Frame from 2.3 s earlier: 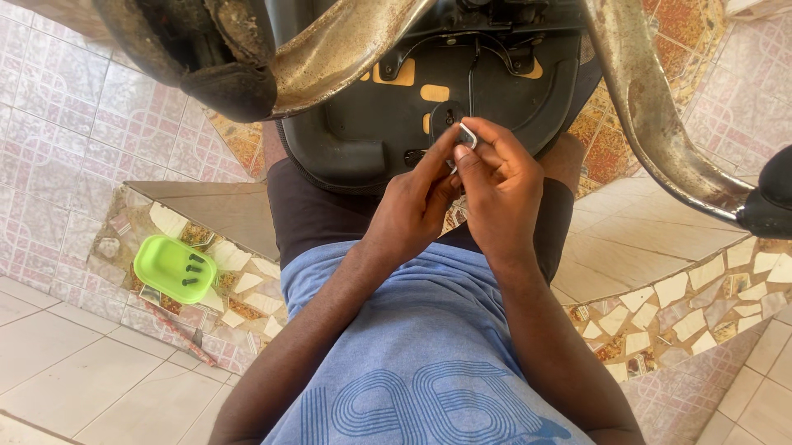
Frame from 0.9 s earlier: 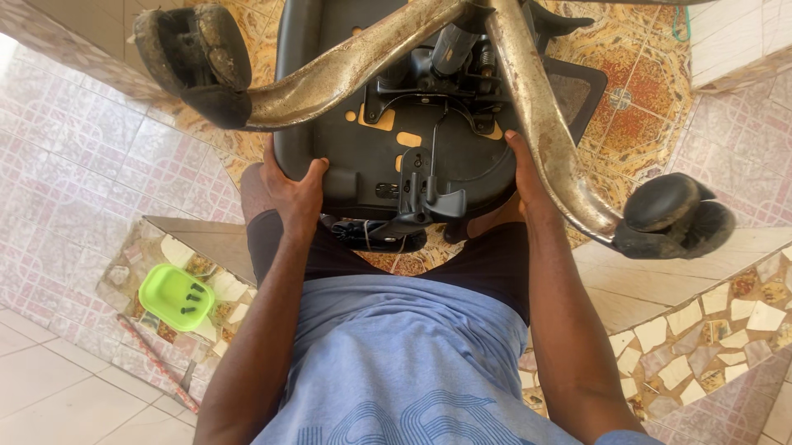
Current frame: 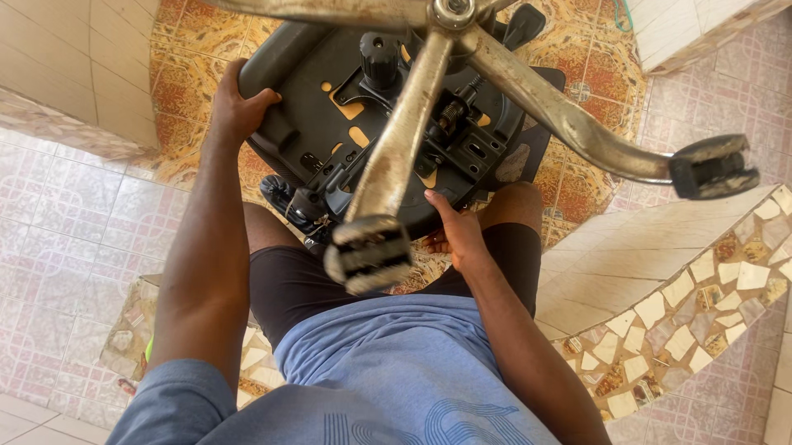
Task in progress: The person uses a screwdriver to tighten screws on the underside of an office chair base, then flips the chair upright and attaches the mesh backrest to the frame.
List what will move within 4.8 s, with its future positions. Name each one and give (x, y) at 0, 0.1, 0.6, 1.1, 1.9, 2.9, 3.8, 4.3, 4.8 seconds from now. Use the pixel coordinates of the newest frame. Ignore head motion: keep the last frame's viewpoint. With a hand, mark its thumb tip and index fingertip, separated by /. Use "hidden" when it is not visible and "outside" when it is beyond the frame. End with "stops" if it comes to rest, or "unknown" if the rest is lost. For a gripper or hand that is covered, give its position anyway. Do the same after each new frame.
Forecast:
office chair seat with chrome wheeled base: (402, 105) (400, 110) (385, 108) (388, 105) (399, 102) (398, 99) (396, 109) (361, 136) (370, 141)
silver L-shaped hex key: hidden (447, 241) (503, 154) hidden hidden hidden hidden (467, 169) (465, 166)
left hand: (274, 99)/(250, 65) (277, 90)/(229, 52) (361, 207)/(357, 212) (357, 205)/(315, 187) (294, 148)/(289, 142) (288, 115)/(270, 115) (341, 161)/(323, 127) (445, 263)/(370, 199) (241, 186)/(240, 167)
right hand: (428, 196)/(428, 218) (433, 199)/(431, 217) (523, 122)/(506, 130) (481, 126)/(479, 137) (446, 203)/(456, 193) (463, 163)/(466, 170) (500, 154)/(518, 144) (438, 181)/(453, 167) (451, 180)/(453, 164)

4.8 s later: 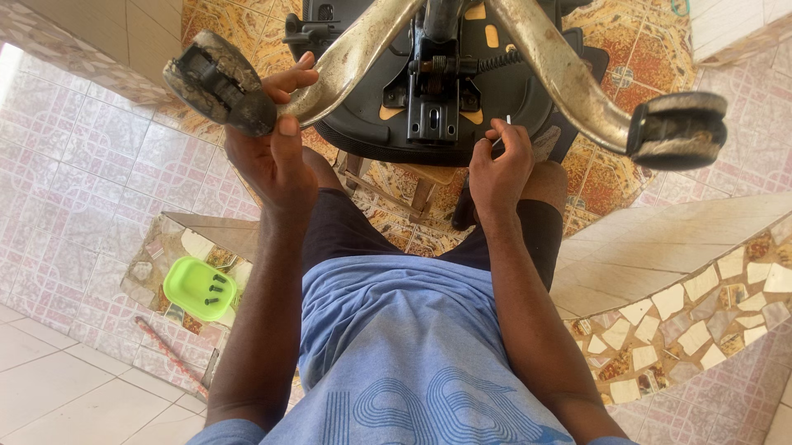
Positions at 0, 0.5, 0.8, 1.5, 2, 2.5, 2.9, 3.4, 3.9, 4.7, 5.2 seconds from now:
office chair seat with chrome wheeled base: (436, 59) (239, 135) stops
black mesh backrest with headrest: (575, 93) (575, 93) (575, 93) (575, 93) (575, 93) (575, 93) (575, 93) (575, 93) outside (465, 155) (488, 230)
silver L-shaped hex key: (506, 125) (537, 184) (415, 227) hidden hidden (454, 174) hidden hidden hidden hidden hidden
left hand: (285, 114)/(284, 94) (374, 184)/(379, 189) (395, 214)/(408, 213) (364, 165)/(377, 164) (368, 160)/(379, 162) (440, 146)/(443, 155) (357, 111)/(375, 118) (303, 74)/(313, 85) (330, 37)/(313, 42) (385, 177)/(385, 160) (399, 220)/(405, 219)
right hand: (490, 140)/(493, 123) (539, 154)/(533, 148) (405, 248)/(398, 249) (421, 211)/(409, 212) (439, 216)/(426, 215) (451, 178)/(446, 160) (439, 115)/(434, 109) (462, 78)/(459, 78) (502, 28)/(518, 38) (539, 171)/(543, 174) (570, 221)/(563, 235)

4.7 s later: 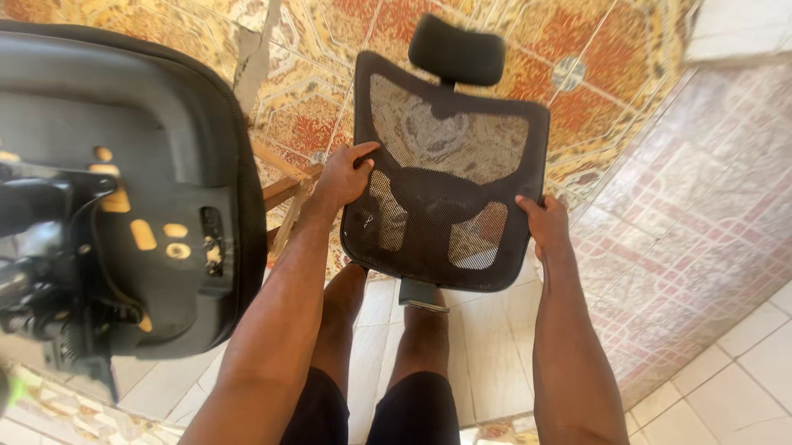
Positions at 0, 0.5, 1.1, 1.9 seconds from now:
black mesh backrest with headrest: (442, 185) (444, 259) (449, 239) (449, 220)
left hand: (369, 163)/(374, 145) (370, 212)/(376, 211) (384, 184)/(394, 183) (379, 173)/(388, 172)
right hand: (519, 198)/(522, 200) (528, 255)/(518, 264) (533, 224)/(533, 240) (525, 185)/(536, 203)

